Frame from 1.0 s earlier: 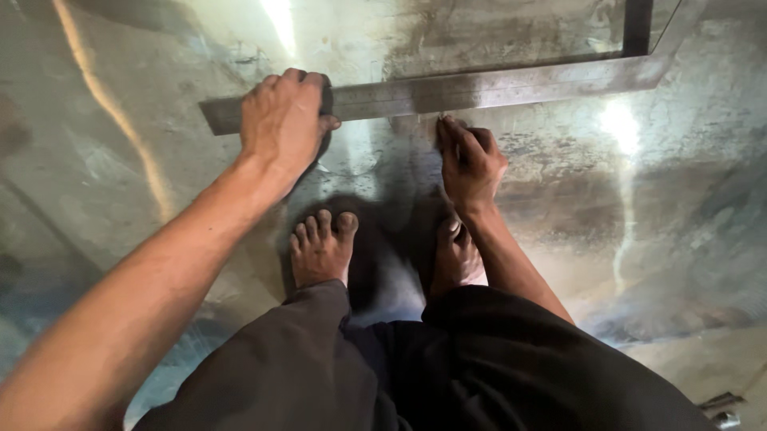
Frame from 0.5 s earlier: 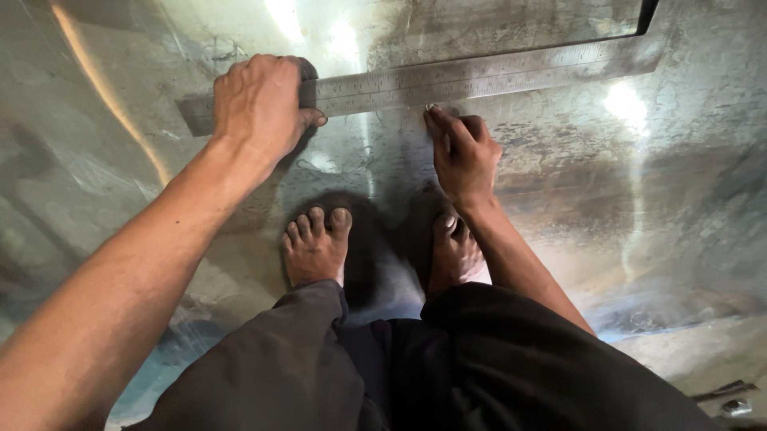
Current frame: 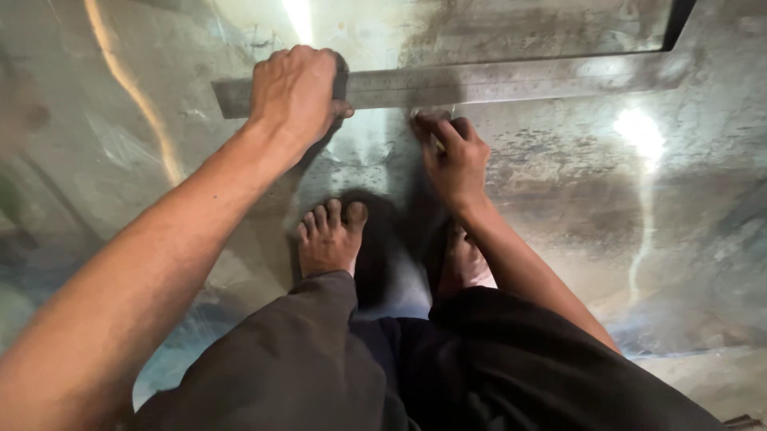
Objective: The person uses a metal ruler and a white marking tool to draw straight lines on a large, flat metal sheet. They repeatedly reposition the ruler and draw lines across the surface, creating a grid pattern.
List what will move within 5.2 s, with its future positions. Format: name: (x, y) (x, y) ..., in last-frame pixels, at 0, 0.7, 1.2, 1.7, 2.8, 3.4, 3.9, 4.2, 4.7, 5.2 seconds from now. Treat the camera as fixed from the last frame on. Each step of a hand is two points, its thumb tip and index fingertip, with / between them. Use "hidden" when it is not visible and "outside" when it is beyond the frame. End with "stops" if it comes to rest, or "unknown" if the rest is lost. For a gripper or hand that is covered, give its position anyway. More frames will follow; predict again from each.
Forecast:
L-shaped metal ruler: (473, 83) (479, 83) outside outside outside outside (356, 14) (360, 7) (384, 12) (395, 1)
small white marking tool: (416, 114) (430, 168) (454, 57) (532, 181) hidden hidden hidden hidden outside hidden
left hand: (351, 109)/(329, 78) (349, 128)/(328, 96) (364, 165)/(327, 157) outside outside outside outside outside outside unknown
right hand: (426, 133)/(424, 119) (435, 179)/(449, 161) (454, 94)/(462, 67) (520, 188)/(550, 173) (376, 248)/(408, 242) (378, 252)/(412, 248) (360, 253)/(398, 253) (364, 255)/(400, 253) (426, 2)/outside (437, 285)/(435, 266)

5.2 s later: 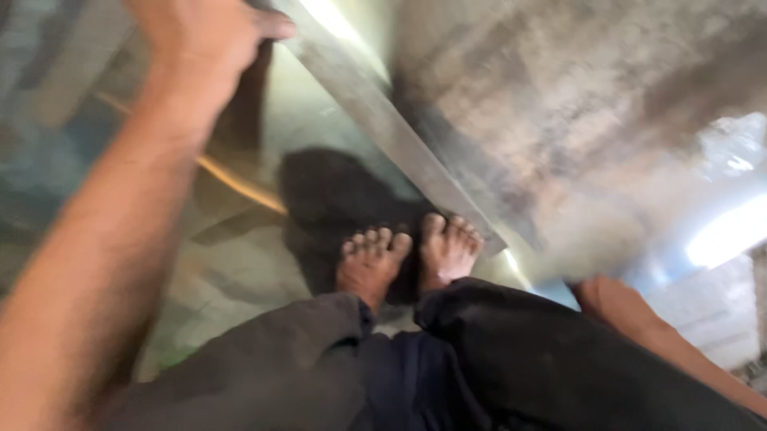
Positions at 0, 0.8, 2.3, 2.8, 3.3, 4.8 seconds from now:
L-shaped metal ruler: (369, 73) (367, 48) (388, 73) (366, 73) outside outside
small white marking tool: hidden hidden outside (440, 63) (490, 145) outside
right hand: (553, 248)/(541, 230) (495, 230)/(524, 216) (413, 18)/outside (587, 273)/(579, 256) (472, 137)/(478, 137) outside

